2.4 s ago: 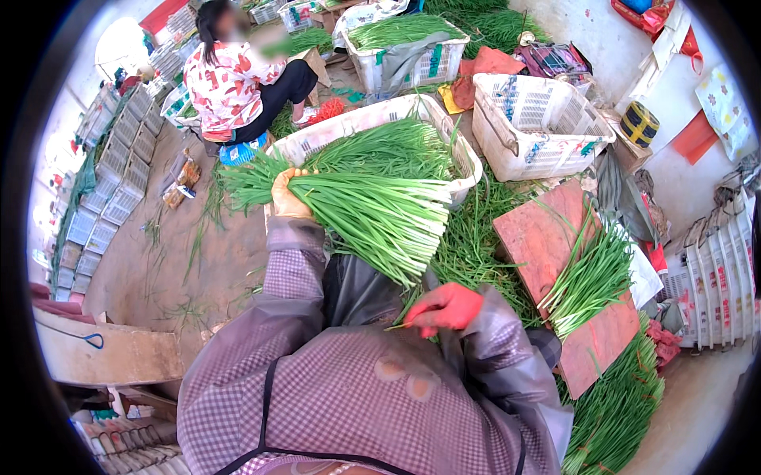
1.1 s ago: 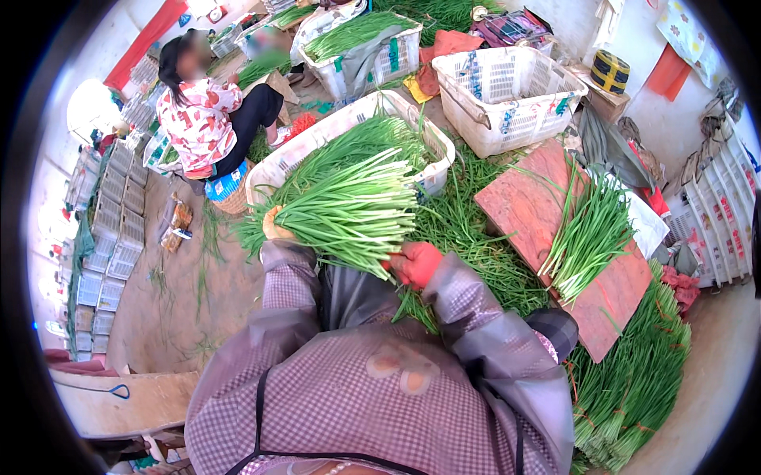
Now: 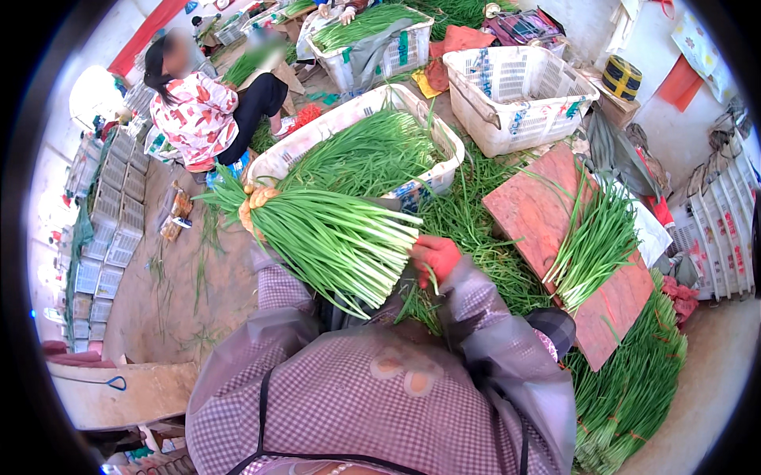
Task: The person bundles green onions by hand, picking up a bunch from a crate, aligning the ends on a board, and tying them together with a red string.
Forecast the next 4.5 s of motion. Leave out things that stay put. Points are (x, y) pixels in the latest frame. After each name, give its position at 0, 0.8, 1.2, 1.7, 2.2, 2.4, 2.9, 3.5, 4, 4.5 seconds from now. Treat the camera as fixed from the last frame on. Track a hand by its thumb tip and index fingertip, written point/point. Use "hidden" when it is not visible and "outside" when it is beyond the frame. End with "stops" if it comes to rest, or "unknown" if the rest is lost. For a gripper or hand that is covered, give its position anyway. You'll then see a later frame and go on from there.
bunch of green onions: (319, 232) (310, 244) (304, 252) (305, 260) (303, 241) (313, 223) (320, 207) (318, 203) (332, 201) (332, 196)
left hand: (246, 204)/(246, 192) (230, 217)/(227, 204) (219, 224)/(219, 211) (209, 234)/(207, 220) (216, 209)/(216, 188) (228, 186)/(230, 168) (242, 170)/(244, 161) (245, 166)/(249, 166) (256, 158)/(262, 161) (258, 153)/(261, 157)
right hand: (408, 248)/(401, 245) (429, 247)/(424, 234) (434, 264)/(438, 224) (409, 253)/(401, 240) (414, 283)/(410, 249) (429, 256)/(426, 265) (396, 240)/(387, 222) (448, 270)/(447, 254) (413, 208)/(408, 196) (467, 249)/(471, 241)

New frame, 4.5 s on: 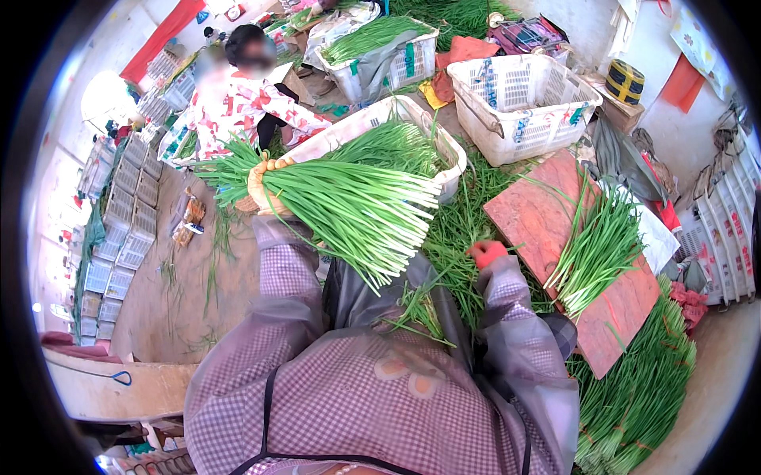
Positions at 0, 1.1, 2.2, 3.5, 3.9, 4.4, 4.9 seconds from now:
bunch of green onions: (333, 205) (349, 164) (372, 144) (383, 241) (389, 296) (411, 300) (418, 295)
left hand: (263, 165)/(266, 169) (278, 131)/(282, 131) (295, 107)/(298, 107) (320, 245)/(323, 218) (269, 298)/(271, 283) (404, 286)/(448, 260) (402, 295)/(432, 291)
right hand: (466, 256)/(470, 249) (435, 218)/(431, 227) (460, 257)/(463, 248) (452, 213)/(419, 203) (476, 239)/(436, 227) (489, 247)/(444, 235) (477, 348)/(479, 291)

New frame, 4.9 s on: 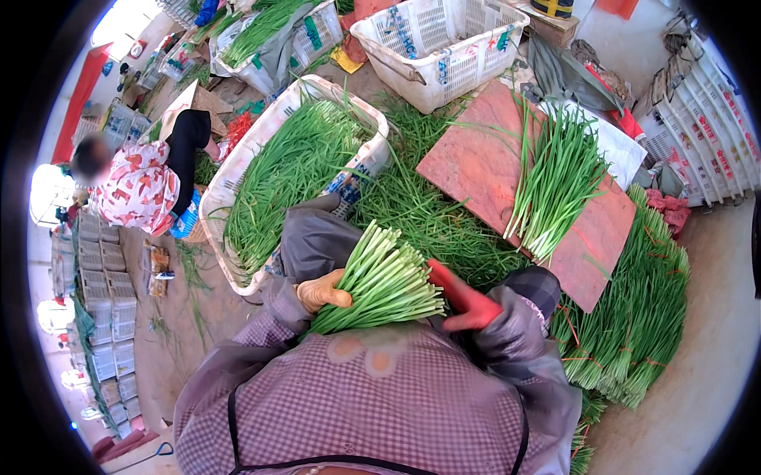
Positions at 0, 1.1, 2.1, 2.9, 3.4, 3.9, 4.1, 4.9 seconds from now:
bunch of green onions: (369, 291) (334, 304) (422, 73) (417, 77) (413, 82) (433, 74) (421, 68) (463, 155)
left hand: (349, 302)/(385, 278) (359, 298)/(385, 242) (231, 206)/(240, 192) (311, 158)/(319, 136) (349, 127)/(352, 105) (311, 157)/(325, 143) (281, 171)/(291, 162) (407, 191)/(440, 206)
right hand: (445, 329)/(433, 266) (352, 252)/(349, 235) outside outside outside outside outside (411, 228)/(398, 212)

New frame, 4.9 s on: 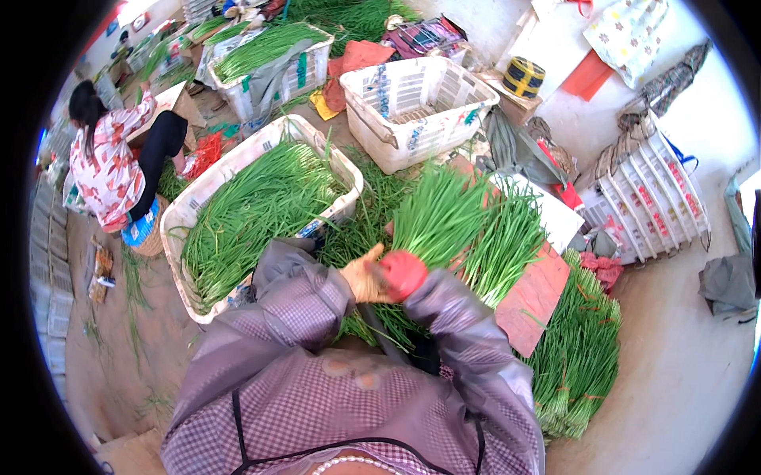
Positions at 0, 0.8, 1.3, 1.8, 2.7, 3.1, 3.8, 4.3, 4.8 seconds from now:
bunch of green onions: (434, 223) (424, 237) (409, 247) (409, 228) (353, 183) (345, 192) (332, 196) (339, 194) (345, 190)
left hand: (379, 248)/(407, 264) (394, 311)/(397, 310) (396, 319)/(402, 311) (388, 295)/(399, 292) (349, 284)/(363, 279) (344, 280)/(369, 262) (341, 273)/(367, 252) (349, 279)/(366, 268) (348, 288)/(367, 261)
right hand: (381, 280)/(371, 265) (409, 268)/(396, 267) (435, 215)/(428, 199) (492, 151)/(513, 130) (397, 257)/(395, 249) (398, 249)/(392, 243) (364, 289)/(365, 292) (371, 265)/(365, 274) (389, 242)/(379, 253)

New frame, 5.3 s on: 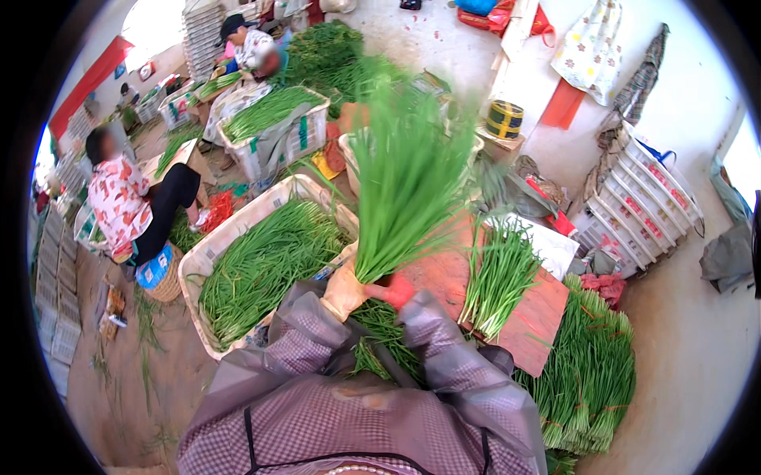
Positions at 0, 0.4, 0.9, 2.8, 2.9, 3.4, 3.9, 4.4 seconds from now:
bunch of green onions: (402, 184) (473, 236) (491, 220) (506, 273) (508, 274) (511, 275) (510, 273) (503, 275)
left hand: (383, 278)/(378, 253) (382, 273)/(392, 241) (434, 315)/(426, 252) (485, 291)/(473, 285) (493, 292)/(479, 285) (499, 323)/(486, 281) (499, 315)/(489, 279) (488, 317)/(474, 277)
right hand: (366, 289)/(365, 255) (421, 257)/(416, 239) (458, 253)/(453, 237) (495, 288)/(500, 271) (495, 289)/(501, 272) (516, 284)/(521, 267) (495, 329)/(495, 325) (513, 318)/(515, 313)

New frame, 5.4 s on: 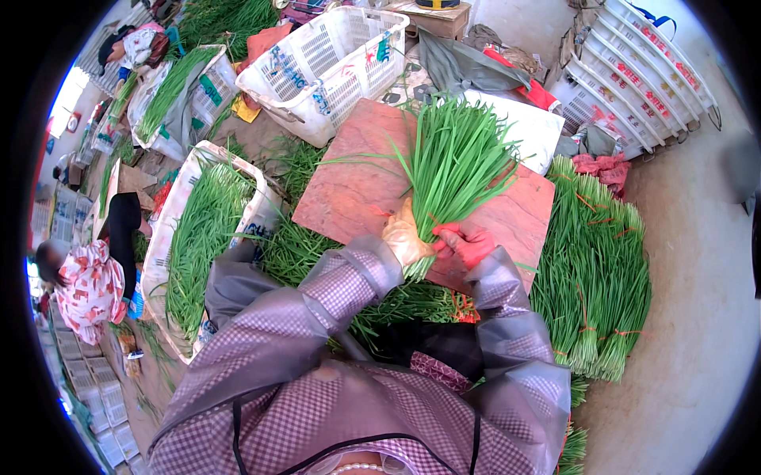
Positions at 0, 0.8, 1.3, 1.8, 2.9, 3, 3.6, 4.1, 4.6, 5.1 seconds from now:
bunch of green onions: (449, 178) (442, 176) (442, 177) (441, 179) (435, 171) (447, 168) (443, 186) (443, 182) (487, 147) (427, 209)
red string: (435, 237) (395, 210) (395, 212) (397, 210) (391, 194) (385, 182) (378, 195) (362, 190) (366, 170) hidden
left hand: (437, 248)/(410, 198) (398, 238)/(391, 216) (386, 219)/(391, 216) (385, 210)/(392, 212) (399, 241)/(408, 211) (386, 235)/(401, 201) (394, 235)/(375, 181) (394, 227)/(394, 197) (398, 207)/(395, 187) (353, 213)/(353, 195)
right hand: (440, 238)/(433, 232) (398, 214)/(394, 209) (398, 218)/(397, 214) (398, 215)/(400, 214) (393, 189)/(384, 191) (391, 182)/(380, 182) (381, 186)/(373, 187) (362, 180)/(353, 184) (364, 171)/(356, 176) (324, 225)/(322, 227)

